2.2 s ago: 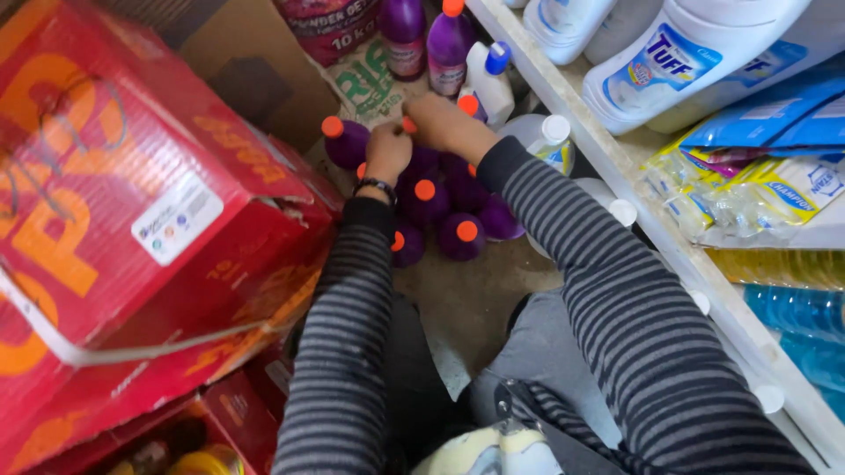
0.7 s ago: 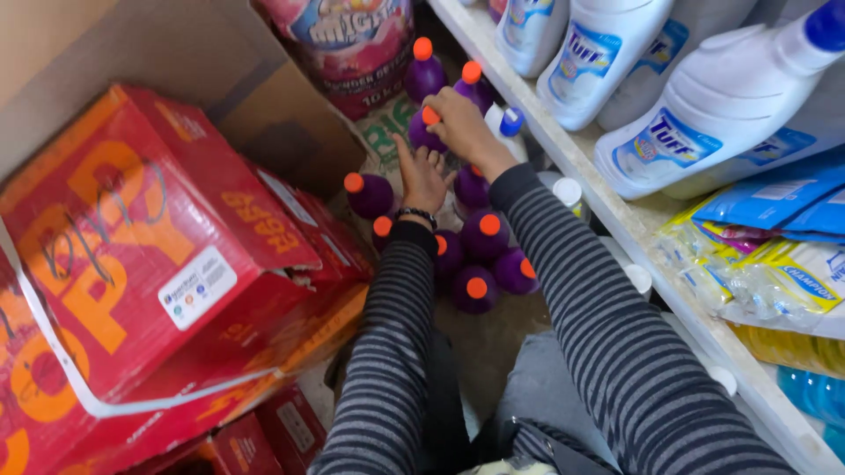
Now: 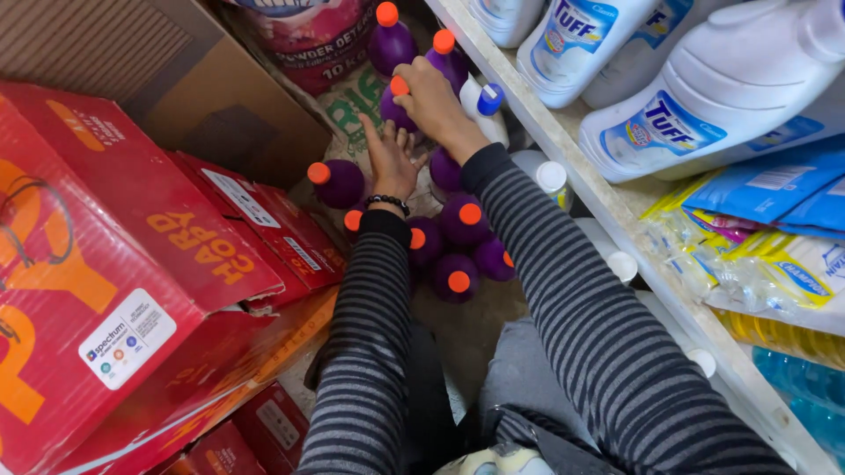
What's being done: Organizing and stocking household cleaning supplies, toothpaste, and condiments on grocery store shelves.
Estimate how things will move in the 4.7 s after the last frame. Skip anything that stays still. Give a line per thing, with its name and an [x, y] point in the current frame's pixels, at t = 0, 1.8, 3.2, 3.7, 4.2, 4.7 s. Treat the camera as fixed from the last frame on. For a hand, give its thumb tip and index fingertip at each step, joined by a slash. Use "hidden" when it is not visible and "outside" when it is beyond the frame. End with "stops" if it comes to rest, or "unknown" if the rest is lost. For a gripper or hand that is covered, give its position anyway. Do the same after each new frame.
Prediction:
purple bottle with orange cap: [399, 107] [387, 127] stops
purple bottle with orange cap: [338, 182] [338, 182] [341, 194] [368, 201] [376, 193] [369, 192]
purple bottle with orange cap: [448, 169] [448, 169] [448, 169] [448, 169] [448, 169] [429, 195]
left hand: [361, 116]/[391, 123] [410, 146]/[418, 104] [325, 161]/[351, 160] [355, 162]/[374, 167] [375, 172]/[374, 158] [379, 176]/[358, 159]
right hand: [395, 100]/[397, 76] [466, 107]/[463, 92] [350, 168]/[350, 154] [368, 169]/[367, 152] [380, 164]/[365, 148] [441, 184]/[441, 157]

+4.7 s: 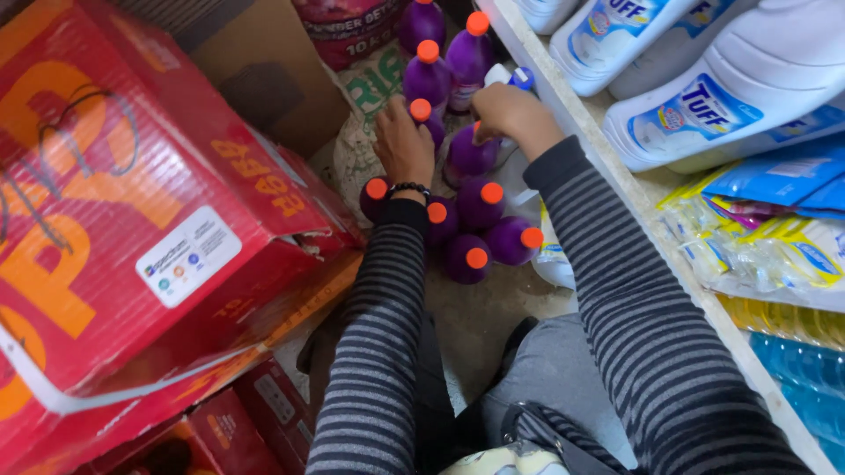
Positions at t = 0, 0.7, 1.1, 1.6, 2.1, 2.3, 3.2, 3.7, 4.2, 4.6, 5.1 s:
purple bottle with orange cap: [426, 127] [437, 120] [437, 120] [437, 120] [437, 120] [437, 120] [444, 120] [421, 88] [418, 76] [415, 81] [384, 94]
purple bottle with orange cap: [471, 150] [486, 134] [494, 121] [488, 114] [490, 109] [463, 147] stops
left hand: [420, 124]/[403, 101] [469, 157]/[456, 149] [475, 144]/[473, 140] [467, 140]/[464, 128] [467, 134]/[464, 130] [448, 130]/[449, 132] [398, 109]/[426, 108] [379, 110]/[408, 104] [376, 111]/[381, 105] [379, 103]/[385, 105] [389, 106]/[395, 118]
right hand: [479, 145]/[482, 118] [474, 119]/[478, 103] [470, 112]/[474, 90] [465, 107]/[480, 93] [476, 108]/[483, 87] [465, 93]/[464, 68] [428, 115]/[434, 92] [413, 94]/[414, 64] [402, 80]/[404, 51] [401, 79]/[404, 51] [410, 86]/[394, 31]

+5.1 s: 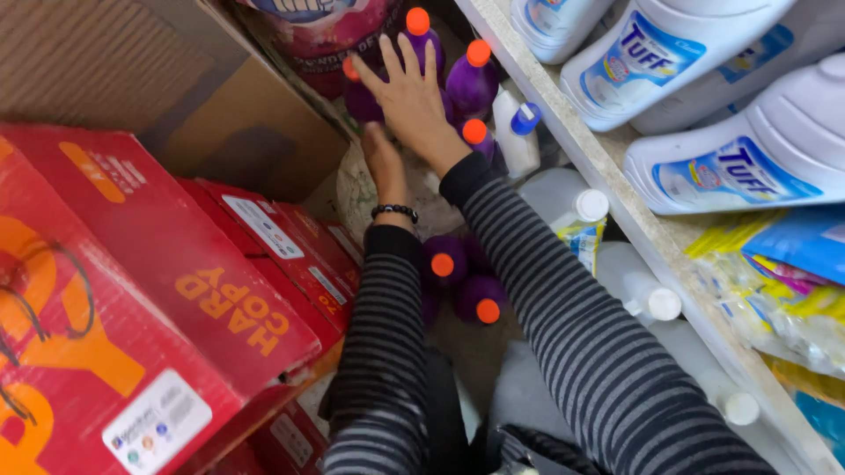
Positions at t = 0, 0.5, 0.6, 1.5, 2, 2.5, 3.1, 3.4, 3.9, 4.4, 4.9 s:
purple bottle with orange cap: [376, 211] [376, 211] [376, 211] [363, 210] [365, 201] [366, 178] [360, 154] [357, 153] [359, 153] [361, 147] [359, 146]
left hand: [370, 121]/[381, 129] [401, 178]/[399, 157] [396, 198]/[399, 183] [366, 198]/[350, 190] [337, 170]/[350, 168] [321, 150]/[323, 134] [318, 140]/[319, 123] [323, 136]/[327, 114] [322, 130]/[328, 113] [335, 127]/[333, 107] [343, 128]/[349, 113]
right hand: [382, 100]/[354, 48] [430, 148]/[416, 127] [432, 160]/[419, 142] [366, 203]/[353, 180] [354, 194]/[348, 176] [358, 160]/[353, 136] [356, 138]/[350, 112] [355, 133]/[348, 111] [351, 135]/[348, 115] [348, 127]/[346, 111] [356, 127]/[345, 109]

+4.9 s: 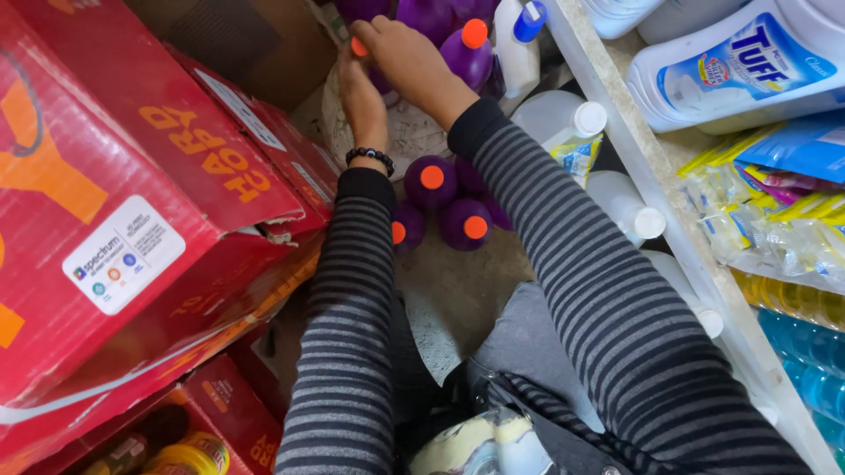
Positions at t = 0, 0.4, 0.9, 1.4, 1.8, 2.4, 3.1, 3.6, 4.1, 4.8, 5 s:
purple bottle with orange cap: [372, 70] [371, 73] [370, 70] [367, 65] [377, 100] stops
purple bottle with orange cap: [430, 182] [430, 182] [430, 182] [430, 182] [430, 182] [417, 179] [407, 137] [407, 129] [410, 133] [447, 153] [447, 153]
purple bottle with orange cap: [469, 175] [469, 175] [469, 175] [469, 175] [469, 175] [469, 175] [469, 175] [469, 175] [469, 175] [477, 192] [486, 180]
left hand: [351, 52]/[356, 35] [398, 78]/[356, 47] [393, 76]/[346, 69] [385, 77]/[342, 58] [394, 156]/[380, 142] [411, 168]/[402, 156] [424, 155]/[409, 139] [419, 152]/[395, 135] [412, 152]/[406, 134] [451, 193]/[446, 187] [468, 194]/[465, 187]
right hand: [367, 49]/[354, 25] [365, 73]/[359, 40] [368, 62]/[367, 33] [392, 70]/[367, 14] [435, 192]/[415, 161] [405, 147]/[416, 133] [401, 122]/[411, 97] [402, 122]/[411, 96] [466, 131]/[447, 109] [485, 178]/[483, 160] [492, 169]/[496, 157]

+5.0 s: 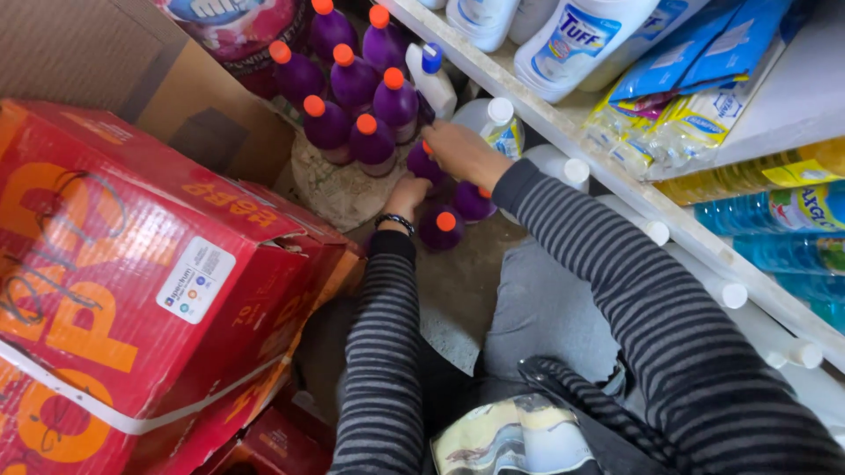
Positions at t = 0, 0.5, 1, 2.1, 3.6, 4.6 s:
purple bottle with orange cap: [425, 161] [419, 134] [424, 125] [390, 148] stops
purple bottle with orange cap: [441, 227] [441, 227] [441, 227] [431, 235] [337, 179] [322, 156]
left hand: [431, 184]/[429, 179] [432, 162]/[429, 155] [435, 158]/[426, 148] [416, 253]/[441, 236] [361, 198]/[357, 172] [326, 172]/[326, 145]
right hand: [433, 153]/[433, 142] [427, 136]/[423, 120] [426, 131]/[423, 114] [438, 235]/[427, 224] [338, 179]/[317, 161] [317, 165]/[290, 139]

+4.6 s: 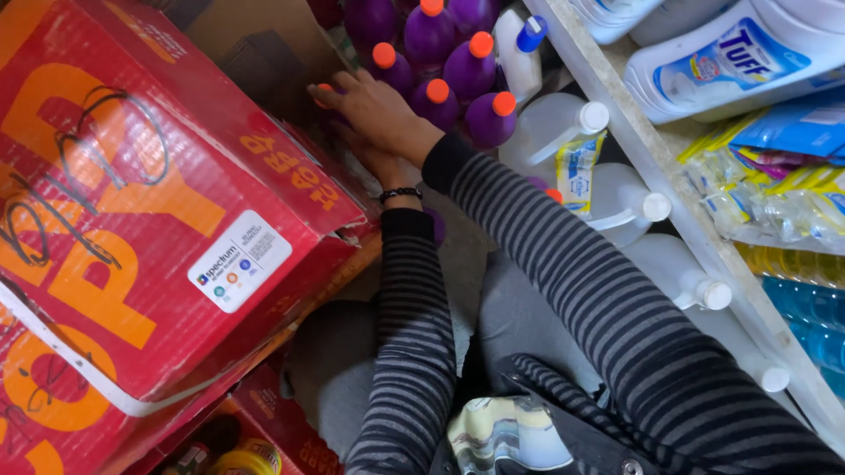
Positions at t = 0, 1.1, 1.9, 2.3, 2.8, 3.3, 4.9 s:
purple bottle with orange cap: [337, 111] [310, 156] [310, 156] [310, 156] [310, 156] [310, 156] hidden
purple bottle with orange cap: [437, 228] [329, 277] [355, 223] [353, 208] [358, 195] [364, 182] hidden
purple bottle with orange cap: [541, 191] [541, 191] [541, 191] [541, 191] [541, 191] [541, 191] [381, 199]
left hand: [335, 129]/[339, 99] [384, 245]/[386, 237] [371, 205]/[377, 187] [363, 197]/[373, 181] [357, 194]/[369, 180] [347, 194]/[362, 178] [371, 180]/[390, 169]
right hand: [332, 120]/[308, 84] [378, 249]/[352, 219] [385, 190]/[354, 166] [378, 188]/[350, 156] [375, 178]/[349, 149] [426, 178]/[410, 166] unknown

